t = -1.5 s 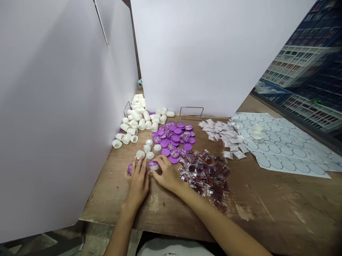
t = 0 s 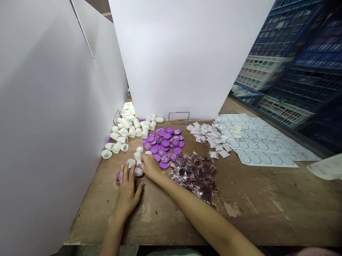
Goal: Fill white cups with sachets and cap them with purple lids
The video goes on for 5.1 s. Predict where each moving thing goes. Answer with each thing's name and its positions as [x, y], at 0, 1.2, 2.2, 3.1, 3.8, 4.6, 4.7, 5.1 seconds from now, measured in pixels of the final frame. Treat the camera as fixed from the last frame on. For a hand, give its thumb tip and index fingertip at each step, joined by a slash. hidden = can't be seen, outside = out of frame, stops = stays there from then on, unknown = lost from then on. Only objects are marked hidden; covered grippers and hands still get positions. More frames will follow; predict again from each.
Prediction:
white plastic cup: [144, 158] hidden [163, 176] [160, 176] [158, 177] [159, 172] [157, 173] [152, 184]
purple lid: hidden hidden hidden [160, 171] [157, 171] [159, 167] [157, 169] [152, 180]
left hand: [140, 180]/[134, 164] [166, 168]/[167, 167] [161, 167]/[164, 168] [156, 169]/[158, 160] [158, 170]/[161, 167] [159, 173]/[156, 169] [158, 174]/[155, 172] [154, 186]/[156, 178]
right hand: [141, 164]/[140, 161] [167, 169]/[161, 171] [165, 170]/[159, 173] [163, 181]/[159, 163] [161, 177]/[151, 169] [163, 174]/[156, 164] [162, 175]/[153, 165] [164, 172]/[156, 167]

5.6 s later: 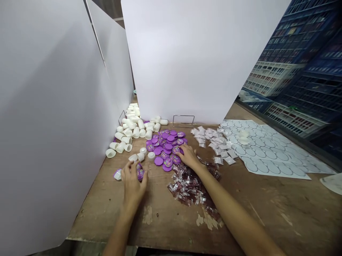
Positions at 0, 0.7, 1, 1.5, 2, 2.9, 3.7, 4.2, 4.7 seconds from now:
white cup with purple lid: [118, 174] [126, 168] stops
white plastic cup: [141, 156] [166, 169] [167, 174] [158, 175] [162, 178] [158, 180] [159, 175] [154, 176] [147, 176]
purple lid: hidden hidden hidden hidden hidden [158, 176] [157, 172] [154, 173] [148, 174]
white sachet: hidden [183, 154] [170, 170] [158, 176] hidden hidden hidden hidden hidden
left hand: [144, 170]/[139, 160] [170, 171]/[166, 160] [172, 177]/[167, 165] [163, 170]/[162, 163] [162, 171]/[164, 163] [157, 171]/[158, 165] [159, 173]/[159, 165] [157, 176]/[156, 168] [127, 154]/[128, 145]
right hand: [177, 151]/[177, 147] [187, 156]/[184, 157] [176, 173]/[173, 175] [184, 159]/[186, 161] [166, 176]/[162, 178] [162, 180]/[157, 170] [160, 180]/[153, 169] [165, 172]/[157, 160] [166, 146]/[164, 143]

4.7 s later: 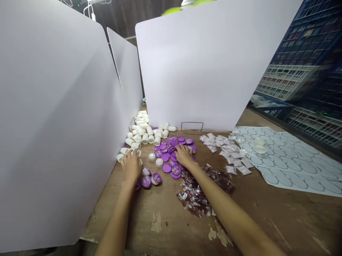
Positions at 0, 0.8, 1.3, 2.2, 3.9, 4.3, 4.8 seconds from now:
white plastic cup: [137, 152] [180, 174] [175, 177] hidden [171, 176] stops
white sachet: hidden [181, 172] [175, 177] hidden hidden hidden hidden
left hand: [138, 159]/[139, 150] [179, 169]/[181, 169] [174, 170]/[176, 171] [176, 174]/[177, 174] [172, 173]/[172, 167] [171, 174]/[173, 168] [170, 174]/[170, 167]
right hand: [175, 152]/[173, 149] [185, 167]/[183, 169] [209, 173]/[207, 174] [178, 178]/[172, 179] [173, 178]/[169, 167] [173, 178]/[171, 168] [173, 178]/[168, 168]

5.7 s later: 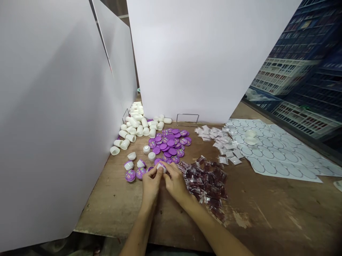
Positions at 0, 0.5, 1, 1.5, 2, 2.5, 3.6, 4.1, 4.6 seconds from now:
white plastic cup: [161, 169] [156, 176] stops
purple lid: [162, 166] [157, 173] stops
white plastic cup: [115, 151] [116, 147] [138, 156] [123, 161] [172, 169] [177, 172] [158, 180] [167, 182] [169, 174]
purple lid: hidden hidden hidden hidden hidden hidden hidden [168, 177] [170, 170]
left hand: [163, 166]/[166, 166] [121, 150]/[120, 145] unknown
right hand: [165, 172]/[158, 161] [177, 156]/[174, 156] [141, 153]/[139, 153] [145, 140]/[145, 141] [223, 157]/[222, 156] [197, 157]/[195, 157] [171, 163]/[170, 160] [170, 176]/[166, 173] [172, 178]/[165, 168]

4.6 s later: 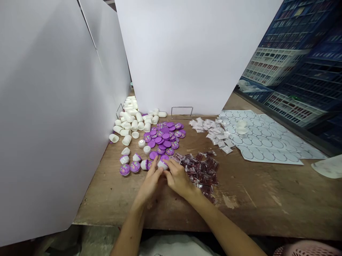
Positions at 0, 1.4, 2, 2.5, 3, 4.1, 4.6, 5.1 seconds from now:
white plastic cup: [162, 165] [141, 178] stops
purple lid: [164, 161] [141, 175] stops
white plastic cup: [147, 149] [145, 150] [162, 171] [167, 172] [164, 171] [161, 173] [164, 165] [165, 164]
purple lid: hidden hidden hidden hidden hidden [162, 168] [166, 162] [166, 161]
right hand: [166, 169]/[159, 160] [147, 150]/[146, 147] [206, 139]/[204, 138] [172, 166]/[168, 170] [174, 157]/[174, 160] [167, 176]/[157, 165] [167, 166]/[162, 157] [167, 167]/[161, 158]

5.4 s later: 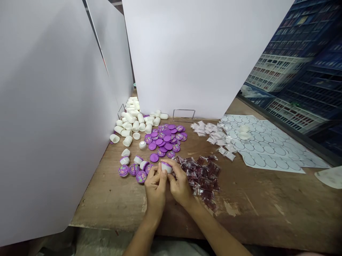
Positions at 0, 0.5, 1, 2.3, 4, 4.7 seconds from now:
white plastic cup: [166, 169] [168, 169] [167, 171] hidden [150, 177] [150, 177]
purple lid: [167, 164] [170, 166] [168, 168] hidden [150, 175] [150, 175]
white plastic cup: [126, 153] [126, 153] [126, 153] [176, 169] [166, 181] [161, 175]
left hand: [168, 170]/[169, 172] [168, 170]/[167, 169] [164, 168]/[160, 169] [176, 168]/[176, 161] [162, 168]/[167, 169] [166, 169]/[163, 166]
right hand: [168, 172]/[162, 161] [169, 173]/[166, 161] [167, 175]/[165, 164] [213, 141]/[210, 141] [168, 175]/[169, 174] [170, 148]/[168, 148]

